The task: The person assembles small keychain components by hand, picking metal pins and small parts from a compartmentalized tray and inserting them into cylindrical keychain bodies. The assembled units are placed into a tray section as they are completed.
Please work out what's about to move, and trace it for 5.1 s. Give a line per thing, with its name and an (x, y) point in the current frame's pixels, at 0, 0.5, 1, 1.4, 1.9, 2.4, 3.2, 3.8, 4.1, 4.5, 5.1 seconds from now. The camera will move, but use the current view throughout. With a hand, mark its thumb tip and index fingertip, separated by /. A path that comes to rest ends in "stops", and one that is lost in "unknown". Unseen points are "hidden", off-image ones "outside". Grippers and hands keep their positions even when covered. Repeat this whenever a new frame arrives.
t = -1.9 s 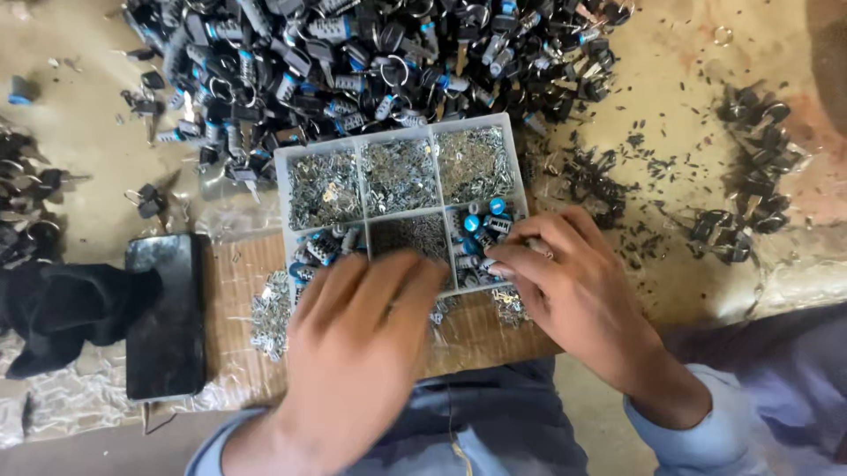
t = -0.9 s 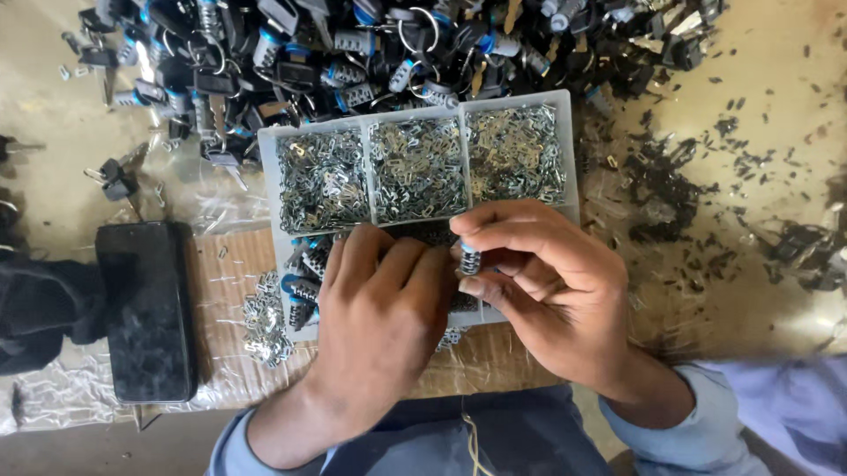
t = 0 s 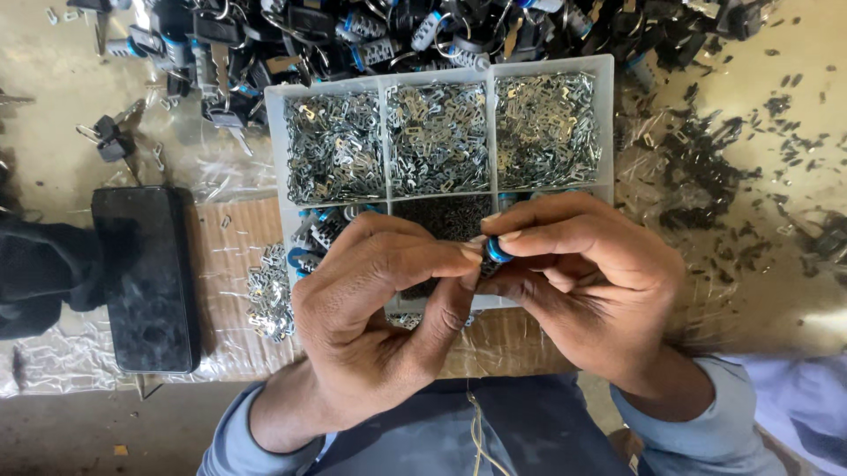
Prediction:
grey lock cylinder with blue cap: (492, 255) (490, 259) (487, 265) (484, 282) (492, 264) (504, 239) (508, 240) (502, 247) (502, 256) (506, 260) (524, 226)
left hand: (471, 273)/(466, 257) (466, 275)/(455, 260) (472, 284)/(464, 274) (469, 302)/(451, 279) (456, 270)/(449, 253) (468, 265)/(458, 253) (489, 258)/(473, 244) (477, 262)/(459, 249) (477, 269)/(462, 259) (479, 279)/(460, 259) (477, 242)/(470, 224)
right hand: (500, 267)/(512, 238) (493, 275)/(508, 245) (491, 274)/(501, 261) (493, 292)/(496, 270) (499, 271)/(504, 239) (507, 257)/(521, 207) (513, 255)/(526, 206) (506, 258)/(522, 216) (497, 279)/(515, 236) (502, 285)/(518, 241) (523, 245)/(545, 196)

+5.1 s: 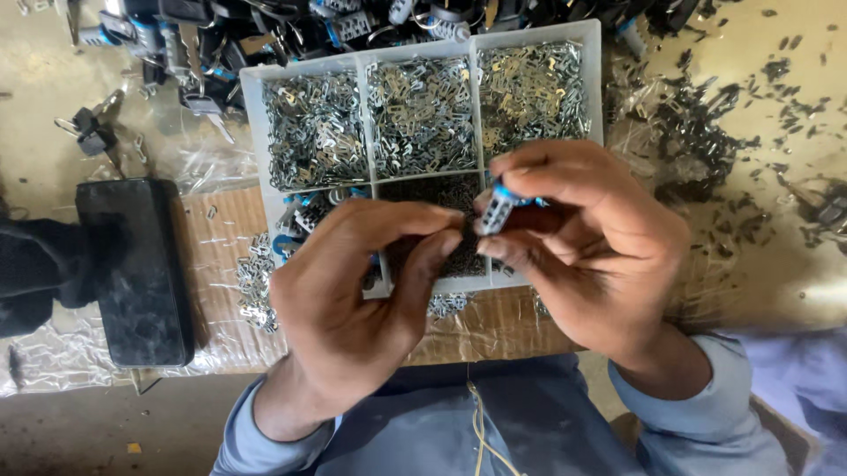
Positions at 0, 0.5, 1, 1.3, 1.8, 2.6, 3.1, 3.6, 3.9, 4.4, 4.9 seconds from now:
grey lock cylinder with blue cap: (496, 212) (490, 235) (510, 215) (669, 405) (571, 400) (666, 289) (528, 416) (517, 415) (515, 406) (503, 402) (499, 400)
pair of black-headed keys on a ring: hidden hidden outside outside (834, 209) (611, 327) stops
left hand: (446, 230)/(434, 211) (452, 253)/(427, 243) (457, 213)/(456, 205) (550, 368)/(565, 346) (742, 190)/(782, 164) (508, 359)/(544, 330) (419, 379)/(433, 354) (450, 372)/(454, 333) (449, 377)/(458, 362) (416, 388)/(422, 382) (434, 388)/(447, 370)
right hand: (497, 232)/(517, 179) (489, 251)/(512, 206) (508, 245)/(536, 179) (656, 424)/(695, 395) (560, 422)/(588, 393) (646, 313)/(692, 287) (533, 440)/(544, 396) (510, 446)/(523, 401) (511, 439)/(526, 392) (495, 431)/(508, 374) (493, 429)/(505, 377)

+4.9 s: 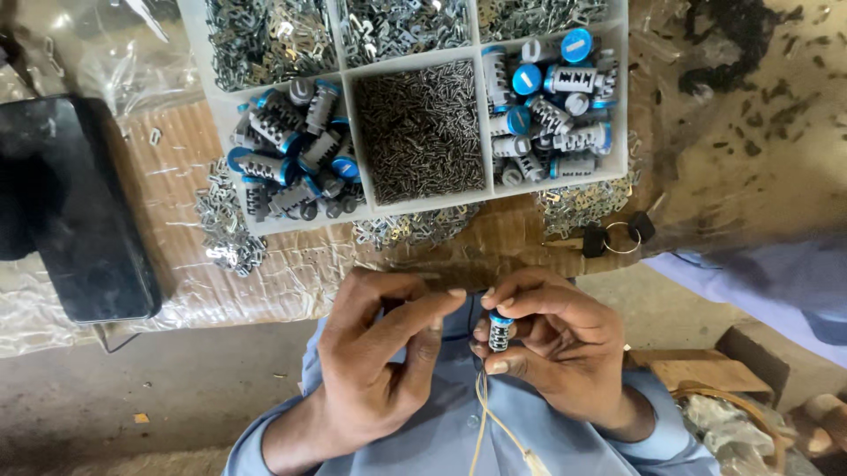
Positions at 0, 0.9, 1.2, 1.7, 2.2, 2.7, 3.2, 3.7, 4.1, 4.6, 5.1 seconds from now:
grey lock cylinder with blue cap: (499, 331) (474, 374) (519, 342) (489, 335) (434, 356) (422, 353) (440, 349) (509, 328) (449, 366) (497, 332) (506, 333)
left hand: (429, 321)/(441, 300) (455, 365)/(462, 344) (445, 304)/(457, 283) (469, 351)/(464, 343) (402, 360)/(388, 319) (338, 280)/(279, 231) (346, 340)/(344, 330) (498, 331)/(500, 321) (447, 380)/(420, 329) (421, 312)/(430, 259) (436, 305)/(427, 259)
right hand: (494, 361)/(505, 306) (483, 385)/(478, 345) (512, 369)/(522, 319) (487, 363)/(492, 310) (444, 383)/(431, 343) (428, 378)/(418, 332) (448, 371)/(443, 320) (509, 355)/(514, 308) (459, 396)/(450, 344) (492, 365)/(502, 310) (504, 368)/(512, 316)

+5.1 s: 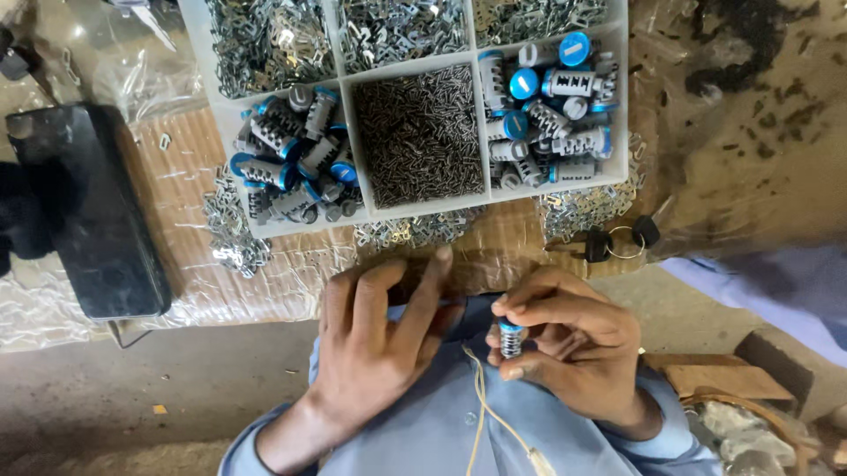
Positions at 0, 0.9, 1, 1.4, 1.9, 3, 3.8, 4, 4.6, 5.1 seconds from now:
grey lock cylinder with blue cap: (510, 338) (477, 376) (503, 377) (593, 348) (564, 352) (450, 350) (504, 329) (483, 329) (570, 333) (615, 268)
pair of black-headed keys on a ring: (623, 241) (623, 241) (623, 241) (623, 241) (623, 241) (623, 241) (623, 241) (623, 241) (623, 241) (521, 300)
left hand: (441, 308)/(431, 263) (470, 382)/(460, 356) (487, 379)/(474, 316) (525, 284)/(512, 225) (490, 290)/(502, 240) (426, 368)/(445, 369) (422, 338)/(432, 318) (425, 359)/(427, 346) (497, 333)/(511, 302) (505, 292)/(492, 210)
right hand: (508, 373)/(515, 321) (484, 393)/(483, 347) (512, 398)/(512, 352) (579, 374)/(601, 323) (553, 378)/(568, 331) (454, 371)/(443, 335) (494, 360)/(504, 307) (480, 353)/(485, 306) (574, 355)/(582, 314) (650, 242)/(644, 220)

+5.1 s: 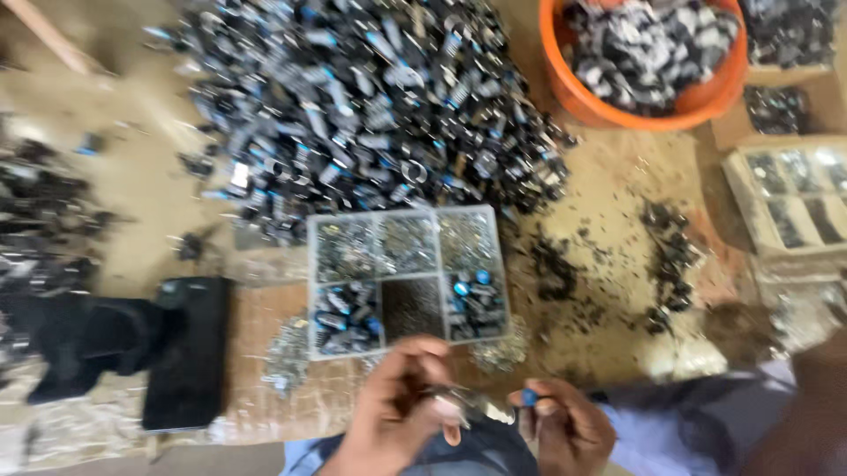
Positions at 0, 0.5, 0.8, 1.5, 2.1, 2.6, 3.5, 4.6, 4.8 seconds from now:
pair of black-headed keys on a ring: (466, 403) (366, 399) hidden hidden hidden hidden hidden hidden hidden
grey lock cylinder with blue cap: hidden hidden hidden (497, 294) (459, 320) (452, 331) (465, 319) (461, 319) (457, 322)
left hand: (457, 402)/(449, 354) (394, 382)/(383, 376) outside (411, 323)/(410, 316) (422, 318)/(418, 308) (433, 331)/(420, 313) (428, 314)/(424, 308) (431, 311)/(424, 307) (433, 324)/(422, 309)
right hand: (544, 392)/(538, 377) (416, 382)/(412, 370) (464, 435)/(463, 411) (506, 300)/(504, 286) (454, 341)/(464, 308) (448, 348)/(460, 315) (459, 337)/(470, 299) stops

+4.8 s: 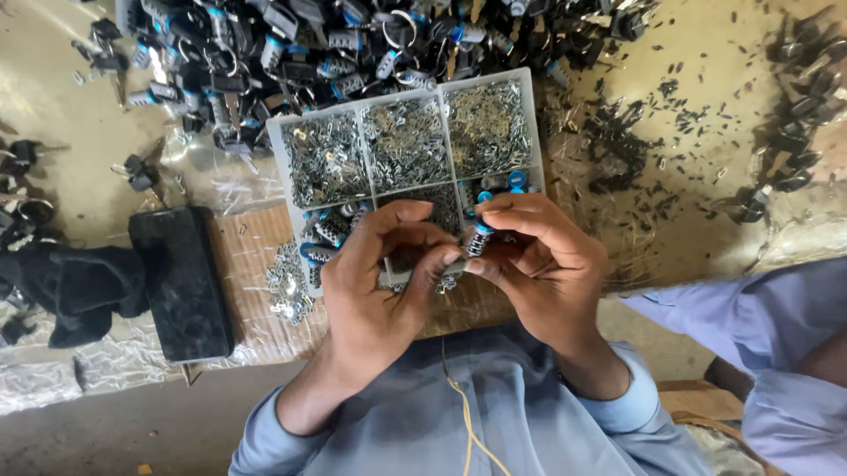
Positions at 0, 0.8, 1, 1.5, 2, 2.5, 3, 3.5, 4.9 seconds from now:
grey lock cylinder with blue cap: (478, 238) (499, 230) (505, 233) (476, 232) (469, 243) (462, 235) (447, 221) (462, 226) (462, 233)
left hand: (444, 247)/(427, 231) (421, 232)/(398, 233) (437, 235)/(436, 218) (430, 241)/(430, 228) (455, 256)/(452, 239) (432, 239)/(427, 219) (409, 232)/(411, 222) (442, 241)/(438, 230) (437, 244)/(433, 234)
right hand: (475, 261)/(490, 216) (489, 253)/(509, 212) (497, 252)/(516, 212) (469, 255)/(484, 213) (466, 256)/(476, 236) (457, 256)/(476, 219) (442, 249)/(454, 207) (459, 246)/(476, 213) (464, 243)/(481, 226)

